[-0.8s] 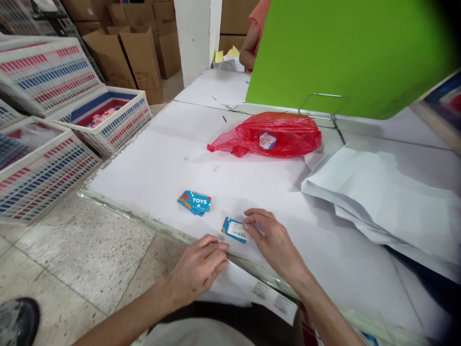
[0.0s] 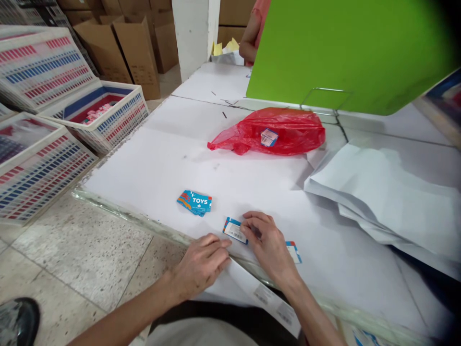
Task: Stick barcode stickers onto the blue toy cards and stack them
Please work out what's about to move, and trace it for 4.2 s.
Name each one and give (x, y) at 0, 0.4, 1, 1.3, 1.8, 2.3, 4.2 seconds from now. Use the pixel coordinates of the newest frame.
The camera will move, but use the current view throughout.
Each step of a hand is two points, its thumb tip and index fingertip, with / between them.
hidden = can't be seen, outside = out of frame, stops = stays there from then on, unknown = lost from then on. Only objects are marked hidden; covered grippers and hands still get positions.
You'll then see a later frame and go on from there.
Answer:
white barcode sticker sheet: (254, 290) (255, 292) (254, 289) (258, 290) (260, 296) (240, 293) (246, 269)
white barcode sticker: (264, 295) (265, 296) (268, 296) (269, 297) (269, 299) (263, 292) (263, 266)
white barcode sticker: (286, 314) (287, 316) (293, 319) (297, 321) (299, 327) hidden (295, 275)
left hand: (227, 259)/(229, 263) (228, 258)/(228, 263) (229, 254)/(229, 260) (231, 253)/(231, 260) (231, 254)/(234, 257) (215, 270)/(219, 272) (212, 244)/(210, 257)
right hand: (245, 226)/(240, 231) (244, 226)/(239, 231) (233, 219)/(239, 200) (249, 229)/(258, 206) (251, 217)/(249, 214) (232, 235)/(237, 223) unknown

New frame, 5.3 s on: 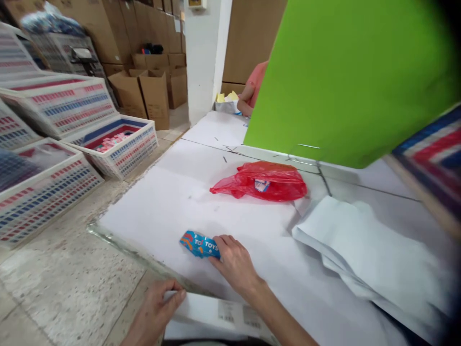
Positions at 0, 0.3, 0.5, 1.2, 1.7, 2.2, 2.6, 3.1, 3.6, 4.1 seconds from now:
blue toy card: (210, 248) (252, 275) (275, 292) stops
white barcode sticker sheet: (215, 315) (227, 309) (224, 309) (237, 317) (250, 327) (268, 342) outside outside stops
white barcode sticker: (226, 311) (238, 309) (244, 312) (245, 312) (256, 325) (292, 302) (281, 296) (280, 297) (274, 294) (274, 294)
white barcode sticker: (251, 317) (266, 318) hidden hidden hidden outside outside outside outside outside
left hand: (183, 291)/(179, 304) (197, 281)/(191, 296) (207, 277)/(199, 292) (234, 291)/(233, 307) (245, 301)/(244, 319) (259, 320)/(260, 329) (264, 334)/(267, 334) (265, 332)/(267, 333) (263, 330)/(267, 325) (262, 329)/(265, 328)
right hand: (214, 257)/(211, 246) (253, 286)/(248, 270) (257, 309)/(251, 311) (260, 314)/(246, 300) (274, 328)/(265, 314) (314, 311)/(307, 310) (292, 290)/(290, 297) (291, 289)/(289, 297) (289, 289)/(285, 283) (294, 289)/(303, 267)

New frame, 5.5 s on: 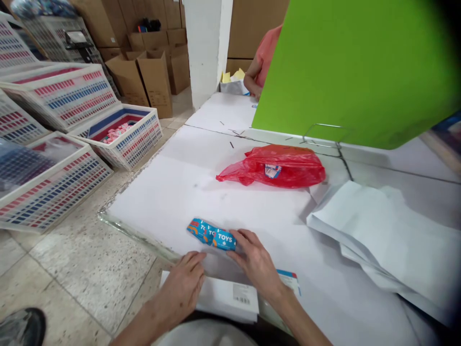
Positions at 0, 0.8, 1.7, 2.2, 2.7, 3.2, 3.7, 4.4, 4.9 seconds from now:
blue toy card: (225, 240) (255, 275) stops
white barcode sticker sheet: (218, 296) (238, 317) (238, 331) (239, 315) (238, 324) stops
white barcode sticker: (242, 294) (267, 323) (267, 323) (300, 326) (264, 279) (256, 277) stops
left hand: (200, 276)/(206, 281) (224, 296)/(218, 311) (244, 300)/(239, 316) (240, 297)/(240, 309) (235, 312)/(238, 314) (236, 317)/(238, 320) (237, 316)/(238, 317) stops
right hand: (233, 250)/(230, 231) (281, 291)/(275, 266) (275, 321)/(265, 309) (291, 314)/(285, 311) (273, 273)/(269, 278) (260, 268)/(256, 274) (259, 269)/(256, 276) stops

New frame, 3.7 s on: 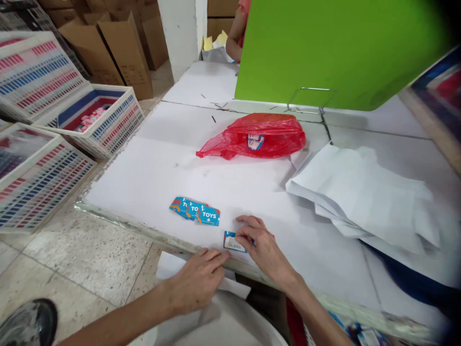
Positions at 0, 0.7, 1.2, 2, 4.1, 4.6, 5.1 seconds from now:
blue toy card: (235, 241) (235, 241) (235, 241) (235, 241) (254, 141) hidden hidden
white barcode sticker sheet: (222, 286) (222, 286) (223, 285) (223, 280) hidden hidden (271, 161)
pile of white backing sheets: (362, 196) (362, 196) (362, 196) (362, 196) (362, 196) (346, 181) (449, 129)
right hand: (239, 236)/(236, 243) (240, 236)/(238, 244) (240, 237)/(237, 244) (242, 232)/(249, 209) (262, 141)/(262, 138) (341, 210)/(335, 188) outside

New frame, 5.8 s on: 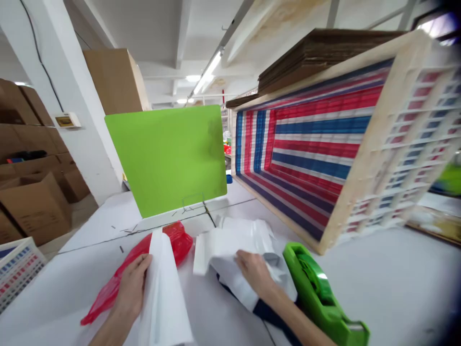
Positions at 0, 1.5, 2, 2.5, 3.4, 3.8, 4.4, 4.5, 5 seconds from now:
white barcode sticker sheet: (164, 293) (198, 255) hidden hidden hidden hidden hidden hidden hidden
pile of white backing sheets: (238, 252) (244, 267) (229, 258) (218, 252) stops
left hand: (157, 256)/(153, 259) (200, 268)/(196, 259) outside outside outside outside outside outside outside
right hand: (240, 256)/(237, 263) (222, 307)/(209, 270) unknown

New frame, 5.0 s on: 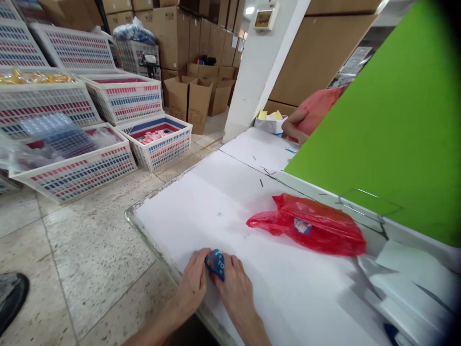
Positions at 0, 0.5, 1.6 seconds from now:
stack of blue toy cards: (215, 263) (213, 262) (230, 267)
left hand: (204, 264)/(212, 252) (202, 265)/(211, 251) (222, 273)/(224, 249)
right hand: (221, 273)/(219, 258) (220, 272)/(217, 260) (239, 280)/(230, 257)

